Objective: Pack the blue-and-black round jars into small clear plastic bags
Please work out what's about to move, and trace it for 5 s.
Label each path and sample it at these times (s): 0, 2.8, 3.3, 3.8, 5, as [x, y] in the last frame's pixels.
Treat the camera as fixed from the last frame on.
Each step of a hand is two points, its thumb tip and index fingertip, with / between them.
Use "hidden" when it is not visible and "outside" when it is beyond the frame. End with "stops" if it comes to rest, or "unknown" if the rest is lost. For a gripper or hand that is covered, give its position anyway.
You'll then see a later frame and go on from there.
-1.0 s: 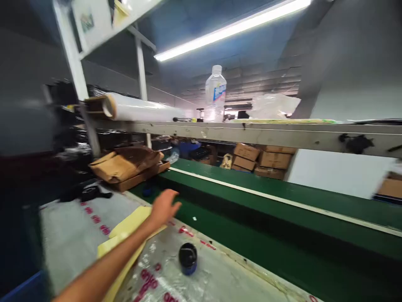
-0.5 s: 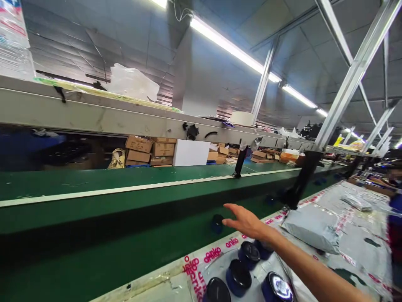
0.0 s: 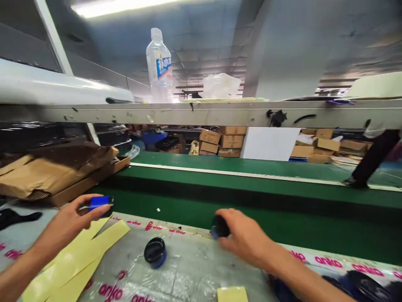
blue-and-black round jar: [100, 203] [177, 251] [173, 250] [169, 248] [169, 248]
blue-and-black round jar: [220, 226] [214, 235] [178, 241] [179, 237] [179, 237]
blue-and-black round jar: hidden [273, 282] [273, 282] [273, 282] [274, 272]
left hand: [107, 205]/[100, 203] [177, 263]/[182, 232] unknown
right hand: [229, 239]/[221, 217] [222, 255]/[219, 230] [177, 270]/[189, 234] outside outside

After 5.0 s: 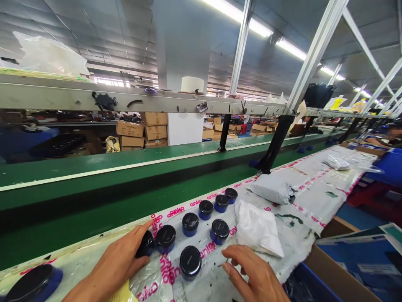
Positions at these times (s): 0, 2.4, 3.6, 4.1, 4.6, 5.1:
blue-and-black round jar: [190, 262] [190, 262] [190, 262] [190, 262] [190, 262] [192, 274]
small clear plastic bag: hidden [252, 238] [243, 278] [205, 269] [192, 234] [191, 256]
left hand: [143, 254]/[153, 221] [257, 294]/[262, 257] outside/[233, 295] [189, 269]/[185, 287] [174, 250]/[184, 254] [170, 280]/[180, 282]
right hand: [228, 265]/[223, 256] [260, 242]/[259, 244] [240, 287]/[233, 286] [221, 254]/[223, 260] [208, 241]/[201, 248] [211, 265]/[206, 275]

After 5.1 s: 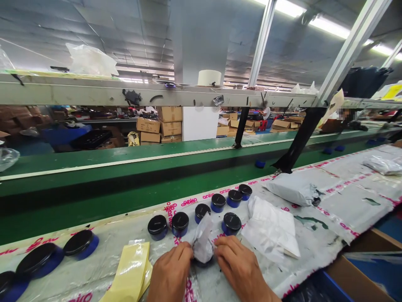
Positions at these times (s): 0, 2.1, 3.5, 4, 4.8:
small clear plastic bag: [202, 240] [211, 254] stops
small clear plastic bag: hidden hidden [243, 241] [227, 181] [232, 212]
left hand: [183, 257]/[192, 261] [251, 267]/[250, 261] [233, 241]/[234, 244] [220, 194]/[224, 195] [218, 223]/[223, 220]
right hand: [221, 251]/[217, 259] [256, 240]/[258, 246] [251, 229]/[253, 236] [240, 191]/[238, 196] [249, 224]/[245, 226]

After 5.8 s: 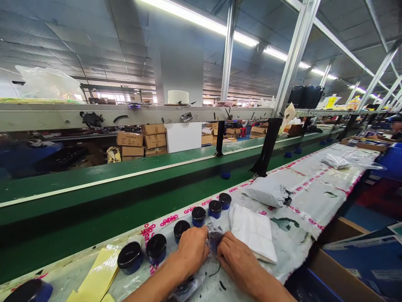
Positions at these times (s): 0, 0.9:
left hand: [201, 246]/[204, 241] [200, 226]/[202, 233]
right hand: [224, 251]/[221, 258] [226, 225]/[223, 221]

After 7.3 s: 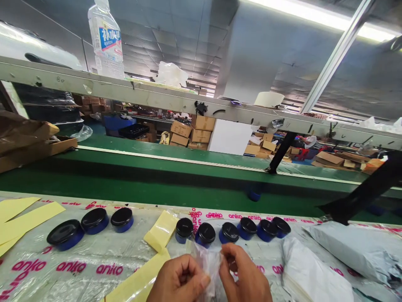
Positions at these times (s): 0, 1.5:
small clear plastic bag: [209, 267] [184, 214]
left hand: [212, 269]/[199, 283] [169, 226]/[174, 230]
right hand: [223, 255]/[222, 250] [196, 224]/[194, 228]

